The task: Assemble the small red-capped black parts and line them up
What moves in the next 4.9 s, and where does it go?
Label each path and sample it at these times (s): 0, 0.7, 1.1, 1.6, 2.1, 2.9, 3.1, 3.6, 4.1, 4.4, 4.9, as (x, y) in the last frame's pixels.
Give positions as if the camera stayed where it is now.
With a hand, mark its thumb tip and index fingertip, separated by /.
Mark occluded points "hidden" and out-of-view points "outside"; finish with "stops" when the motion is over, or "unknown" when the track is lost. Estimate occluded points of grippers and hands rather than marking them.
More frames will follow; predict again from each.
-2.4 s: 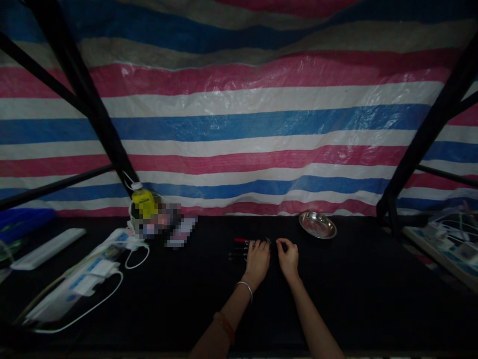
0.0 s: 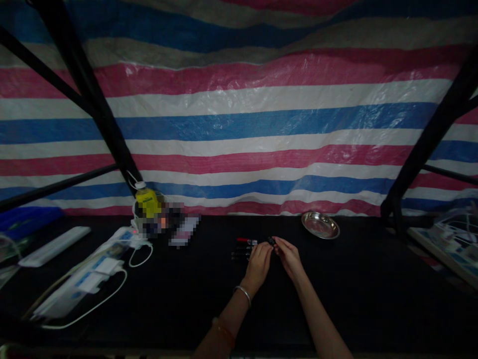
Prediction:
black pen: (242, 249) hidden hidden (248, 247) (251, 243) (252, 242) (251, 242) (250, 244) (249, 244) (247, 244) (247, 250)
dark pen cap: (272, 242) (270, 247) (269, 244) (261, 244) (262, 242) (260, 241) (258, 241) hidden hidden hidden hidden
left hand: (269, 251)/(274, 248) (268, 249)/(272, 250) (251, 245)/(244, 238) (242, 248)/(237, 239) (242, 247)/(245, 239) (247, 246)/(249, 240) (247, 246)/(250, 239) (239, 244)/(243, 243) (235, 241)/(240, 242) (233, 239)/(235, 242) (233, 242)/(233, 244)
right hand: (276, 240)/(274, 237) (272, 243)/(271, 240) (269, 243)/(271, 240) (258, 245)/(259, 241) (265, 242)/(268, 237) (264, 244)/(262, 239) (261, 245)/(260, 239) (265, 245)/(264, 240) (262, 243)/(261, 240) (258, 245)/(257, 242) (258, 250)/(256, 247)

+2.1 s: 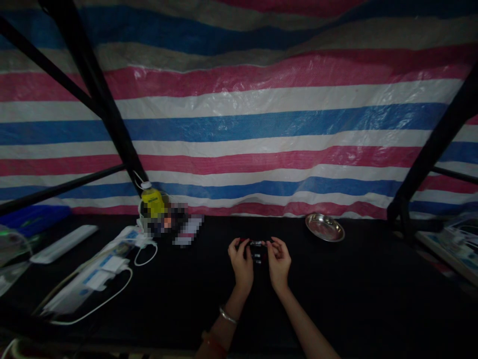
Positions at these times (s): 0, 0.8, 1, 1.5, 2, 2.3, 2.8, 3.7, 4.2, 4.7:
left hand: (246, 248)/(249, 240) (250, 247)/(253, 240) (251, 247)/(253, 240) (242, 245)/(246, 244) (238, 242)/(243, 243) (236, 240)/(239, 243) (237, 243)/(237, 245) (239, 242)/(240, 241) (269, 243)/(280, 237) (276, 246)/(282, 250)
right hand: (269, 243)/(272, 239) (267, 245)/(266, 240) (265, 246)/(264, 240) (268, 246)/(267, 241) (266, 244)/(265, 241) (261, 246)/(260, 243) (262, 251)/(259, 248) (275, 252)/(272, 250) (285, 250)/(281, 246) (286, 250)/(280, 248)

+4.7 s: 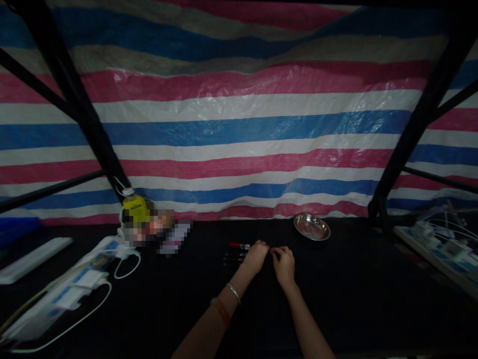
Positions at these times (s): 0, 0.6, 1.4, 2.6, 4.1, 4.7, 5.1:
dark pen cap: hidden hidden (268, 249) (260, 248) (255, 246) stops
left hand: (265, 249)/(271, 253) (264, 250)/(267, 251) (264, 252)/(269, 254) (257, 252)/(262, 248) (233, 251)/(227, 239) stops
right hand: (275, 253)/(270, 251) (275, 251)/(270, 251) (273, 247)/(270, 250) (262, 250)/(262, 247) (255, 246)/(254, 244) stops

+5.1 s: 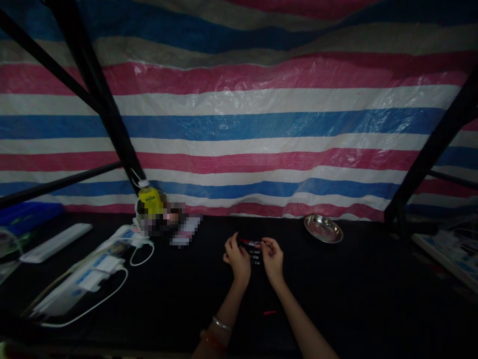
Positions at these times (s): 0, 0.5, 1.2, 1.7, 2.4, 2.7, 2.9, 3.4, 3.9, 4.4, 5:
red pen cap: (270, 312) (270, 312) (270, 312) (270, 312) (270, 312) (270, 312) (270, 312) (270, 312) (270, 312) (270, 312) (264, 267)
left hand: (240, 249)/(237, 235) (242, 247)/(247, 239) (247, 241)/(247, 235) (245, 245)/(247, 238) (247, 248)/(252, 242) (247, 249)/(252, 245) (247, 250)/(252, 246) (248, 249)/(253, 245) (252, 249)/(257, 244) (283, 332)/(271, 311) (273, 273)/(272, 281)
right hand: (262, 243)/(263, 241) (264, 244)/(263, 238) (262, 247)/(258, 238) (267, 251)/(263, 248) (264, 250)/(261, 250) (266, 251)/(257, 248) (266, 252)/(255, 249) (268, 255)/(260, 250) (267, 254)/(262, 252) (273, 247)/(271, 247) (276, 244)/(273, 239)

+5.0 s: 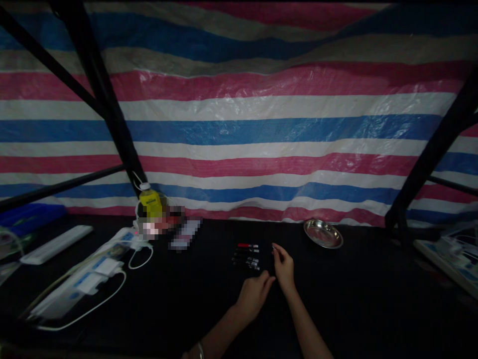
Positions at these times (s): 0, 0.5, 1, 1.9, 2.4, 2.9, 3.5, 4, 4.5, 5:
red pen: (248, 245) (248, 245) (248, 245) (248, 245) (248, 245) (248, 245) (249, 243) (251, 236) (254, 236) (257, 237)
red pen cap: (263, 274) (260, 244) (259, 249) (263, 249) (263, 249) (265, 249) (268, 245) (268, 242) stops
left hand: (272, 278)/(271, 286) (258, 241)/(262, 248) (256, 242)/(258, 246) (262, 244)/(264, 236) (263, 249)/(265, 237) (265, 252)/(268, 238) (243, 247)/(239, 236) (243, 248)/(246, 236) (248, 244)/(253, 238) (253, 245)/(258, 238)
right hand: (275, 249)/(272, 244) (268, 248)/(266, 245) (263, 252)/(258, 250) (262, 257)/(263, 241) (263, 256)/(262, 242) (264, 254)/(264, 243) (266, 242)/(268, 237) (268, 239)/(272, 237) (272, 242)/(278, 238) (273, 242)/(278, 238)

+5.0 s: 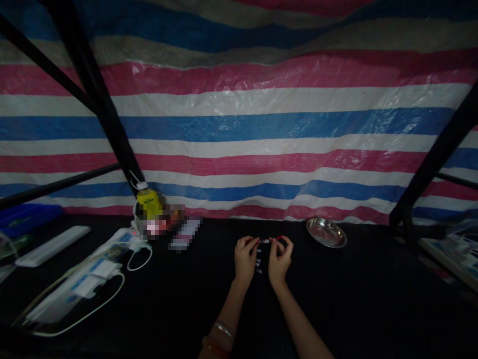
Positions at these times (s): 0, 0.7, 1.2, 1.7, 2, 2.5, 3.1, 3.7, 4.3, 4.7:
red pen: (261, 241) (259, 241) (253, 242) (253, 248) stops
left hand: (255, 244)/(260, 238) (255, 244)/(258, 237) (243, 246)/(245, 237) (248, 249)/(248, 241) (248, 248)/(247, 242) (247, 249)/(247, 246) (247, 248)/(248, 246) (242, 249)/(244, 242) (245, 252)/(244, 242) (246, 250)/(247, 244)
right hand: (275, 242)/(281, 237) (265, 244)/(264, 243) (264, 243)/(262, 240) (263, 247)/(259, 244) (264, 247)/(259, 243) (256, 252)/(254, 244) (257, 248)/(255, 250) (270, 248)/(266, 242) stops

